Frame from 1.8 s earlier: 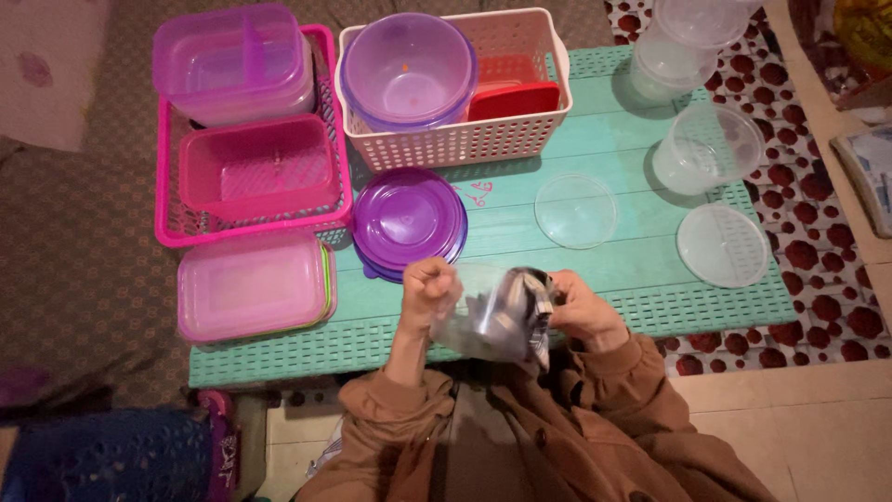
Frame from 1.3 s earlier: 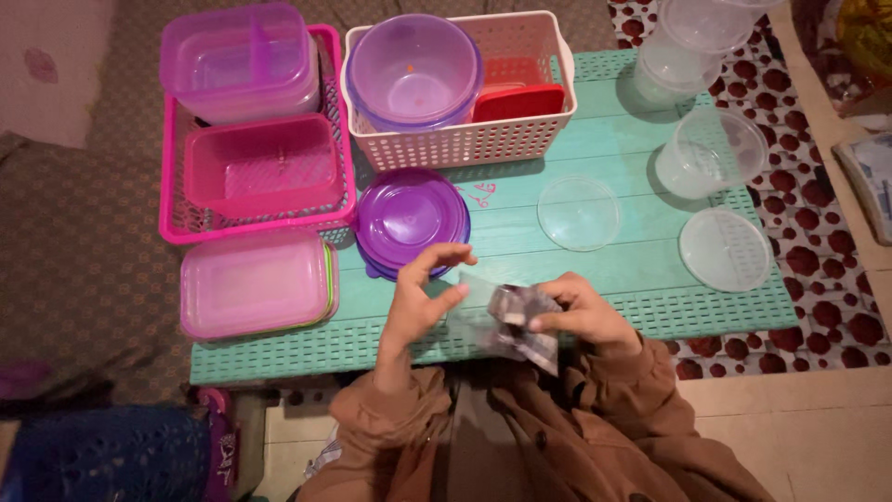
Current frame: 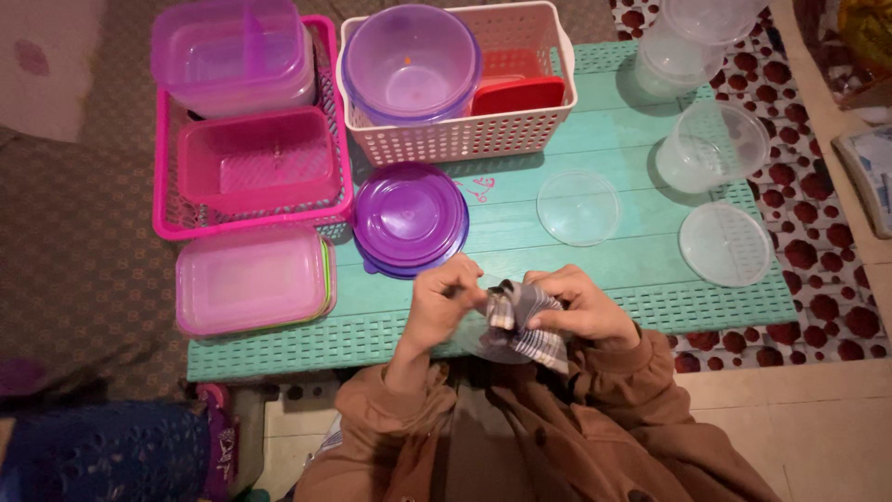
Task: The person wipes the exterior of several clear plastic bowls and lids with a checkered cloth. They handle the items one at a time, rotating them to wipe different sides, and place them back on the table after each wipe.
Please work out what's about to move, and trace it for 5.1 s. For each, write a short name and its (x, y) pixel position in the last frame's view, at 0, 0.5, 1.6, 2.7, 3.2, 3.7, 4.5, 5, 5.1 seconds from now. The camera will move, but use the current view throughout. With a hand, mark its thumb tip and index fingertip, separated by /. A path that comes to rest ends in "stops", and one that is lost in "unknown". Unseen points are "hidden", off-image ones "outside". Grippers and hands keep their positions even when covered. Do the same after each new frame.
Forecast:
clear plastic bowl: (499, 321) (491, 282) (492, 275) (481, 274) (475, 276) (485, 257) (474, 258) stops
checkered cloth: (524, 321) (527, 288) (526, 292) (503, 288) (493, 296) (489, 284) stops
left hand: (482, 294)/(468, 298) (464, 262)/(446, 237) (429, 310)/(467, 226) (435, 264)/(467, 233) (421, 259)/(465, 241) (435, 273)/(451, 221) (412, 263)/(464, 246) (423, 267)/(464, 248) (426, 269)/(462, 248)
right hand: (534, 325)/(532, 317) (543, 296)/(538, 292) (533, 303)/(527, 268) (515, 332)/(482, 291) (502, 324)/(475, 301) (503, 333)/(478, 300) (501, 314)/(474, 287) (504, 313)/(471, 293) (509, 313)/(475, 290)

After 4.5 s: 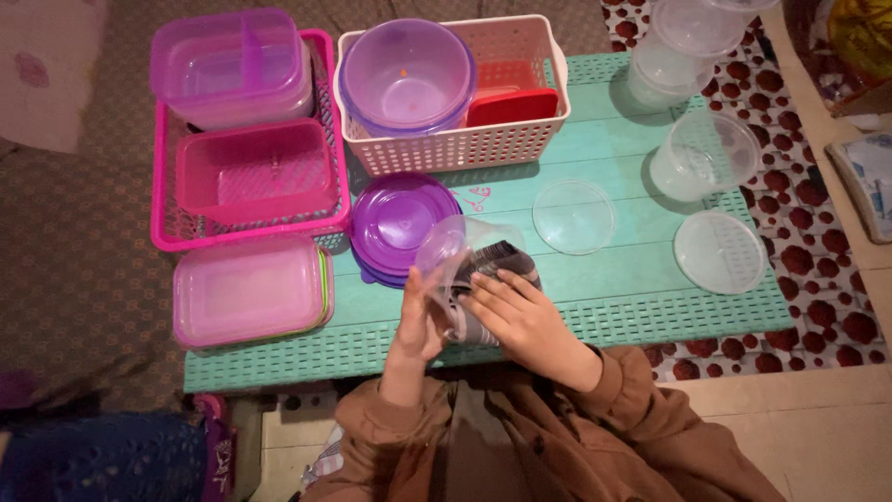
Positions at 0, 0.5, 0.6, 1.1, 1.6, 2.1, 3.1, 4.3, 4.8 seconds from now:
clear plastic bowl: (471, 265) (469, 268) (470, 264) (468, 272) (471, 280) (470, 275) (489, 263) (467, 258) (482, 269)
checkered cloth: (491, 284) (487, 285) (490, 284) (490, 285) (490, 295) (489, 292) (534, 245) (477, 279) (509, 261)
left hand: (409, 270)/(461, 253) (420, 274)/(461, 254) (424, 276)/(459, 254) (419, 269)/(464, 251) (422, 275)/(467, 251) (436, 284)/(455, 243) (455, 268)/(464, 259) (424, 269)/(445, 258) (443, 270)/(458, 287)
right hand: (498, 320)/(470, 293) (501, 319)/(468, 300) (506, 319)/(472, 296) (508, 323)/(476, 296) (499, 322)/(480, 305) (500, 324)/(470, 309) (534, 268)/(538, 225) (467, 332)/(460, 295) (507, 302)/(497, 268)

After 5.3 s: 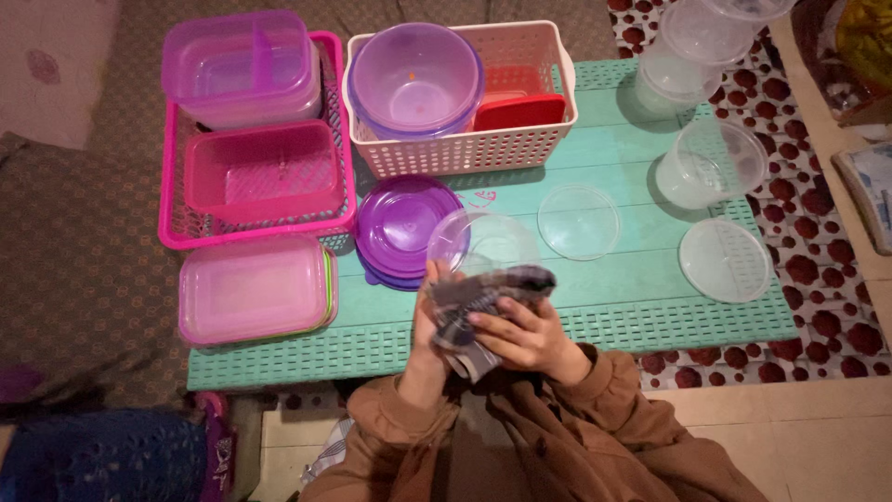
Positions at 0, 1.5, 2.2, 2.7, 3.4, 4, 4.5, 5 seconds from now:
clear plastic bowl: (481, 262) (498, 291) (688, 233) (767, 127) (725, 153) stops
checkered cloth: (484, 310) (525, 285) stops
clear round lid: (578, 220) (578, 220) (578, 220) (578, 220) (578, 220) (573, 207) (573, 177) (514, 85)
left hand: (426, 267)/(451, 271) (503, 328)/(474, 329) (666, 279)/(661, 188) (734, 162)/(746, 69) (726, 153)/(715, 91) (563, 233)/(555, 170) (576, 157)/(574, 136) (490, 87)/(480, 59)
right hand: (480, 333)/(471, 328) (557, 343)/(568, 238) (696, 287)/(746, 233) (757, 166)/(809, 134) (780, 162)/(855, 119) (594, 257)/(640, 183) (600, 235)/(674, 153) (417, 420)/(413, 405)

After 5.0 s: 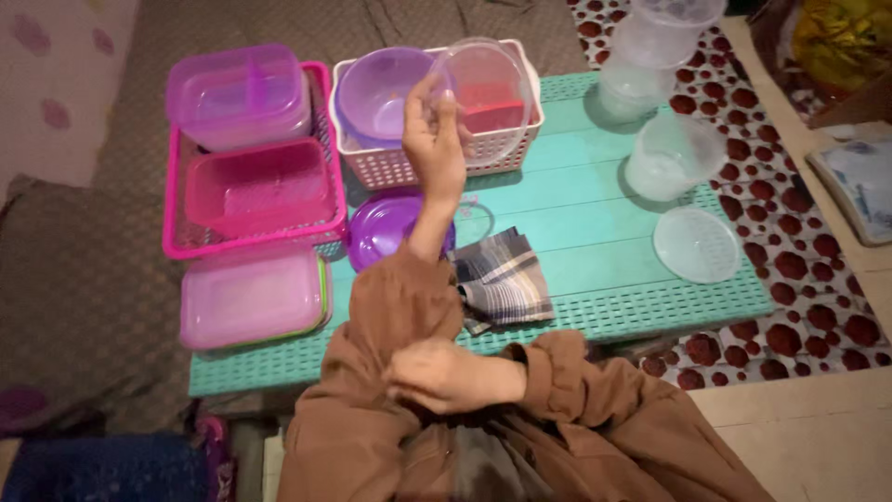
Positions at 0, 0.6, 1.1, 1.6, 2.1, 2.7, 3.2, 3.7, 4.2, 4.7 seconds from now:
checkered cloth: (499, 282) (489, 277) (504, 282) (484, 271) (468, 288) (476, 274) (513, 273) (484, 288) (498, 278) (468, 283)
clear round lid: (481, 100) (378, 279) (417, 267) (473, 265) (467, 269) (461, 275) (456, 269) (455, 274) (465, 274) (465, 274)
left hand: (449, 97)/(440, 75) (315, 267)/(316, 231) (386, 275)/(391, 248) (436, 258)/(459, 234) (434, 289)/(467, 273) (444, 278)/(461, 263) (450, 297)/(444, 235) (444, 301)/(470, 263) (466, 303)/(463, 246) (409, 282)/(465, 253)
right hand: (394, 397)/(390, 383) (474, 333)/(467, 290) (527, 301)/(512, 267) (480, 301)/(487, 274) (456, 338)/(466, 265) (462, 308)/(485, 257) (572, 249)/(573, 225) (526, 259)/(528, 214) (518, 256)/(543, 216) (456, 299)/(463, 263)

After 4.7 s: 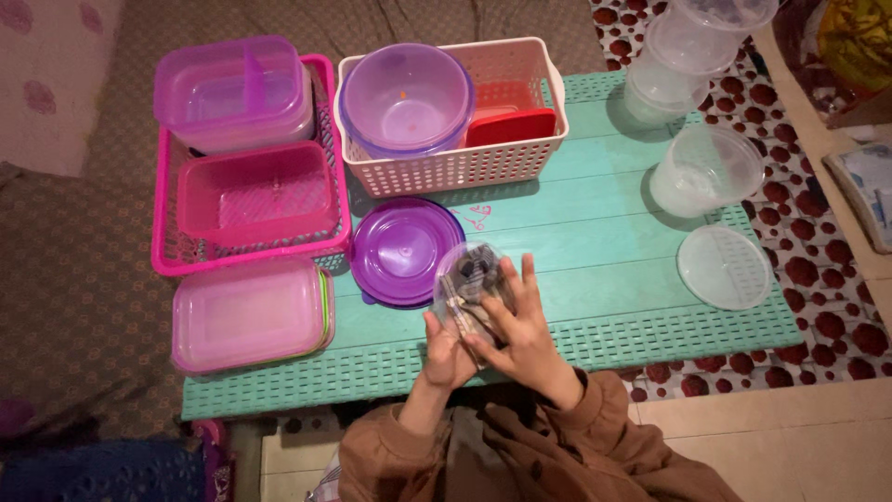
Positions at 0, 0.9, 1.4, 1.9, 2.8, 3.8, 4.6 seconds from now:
checkered cloth: (477, 297) (467, 281) (456, 290) (461, 279) (453, 311) (483, 294) (472, 288)
clear round lid: (475, 290) (480, 295) (477, 298) (465, 292) (461, 290) (449, 290) (461, 297)
left hand: (421, 312)/(480, 277) (425, 291)/(476, 264) (420, 286)/(469, 259) (413, 286)/(461, 257) (407, 295)/(447, 254) (394, 294)/(431, 253) (408, 295)/(449, 256)
right hand: (472, 331)/(480, 294) (480, 314)/(474, 291) (465, 326)/(462, 310) (469, 315)/(461, 292) (470, 343)/(460, 328) (504, 331)/(492, 316) (491, 317)/(479, 304)

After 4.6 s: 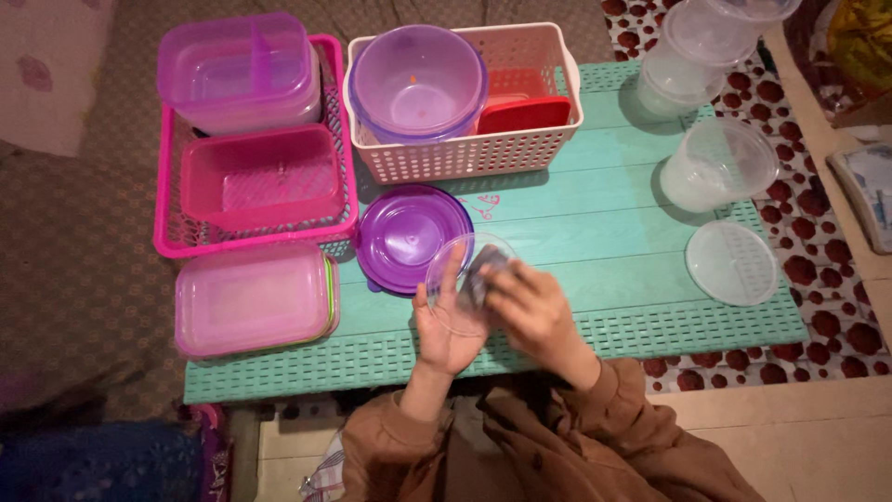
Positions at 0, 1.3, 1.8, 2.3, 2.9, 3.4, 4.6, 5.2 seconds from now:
checkered cloth: (485, 276) (449, 306) (448, 313) (454, 312) (463, 322) (476, 316) (463, 314) (464, 310)
clear round lid: (472, 284) (479, 284) (476, 283) (471, 280) (464, 279) (454, 278) (472, 280) (480, 283)
left hand: (420, 281)/(461, 242) (423, 286)/(464, 248) (420, 283)/(461, 245) (417, 281)/(454, 242) (408, 283)/(444, 242) (400, 287)/(434, 242) (410, 279)/(458, 243) (417, 279)/(469, 246)
right hand: (503, 306)/(492, 292) (472, 335)/(460, 320) (467, 338)/(458, 329) (480, 338)/(465, 328) (484, 342)/(473, 330) (498, 330)/(487, 323) (481, 342)/(470, 329) (478, 340)/(470, 327)

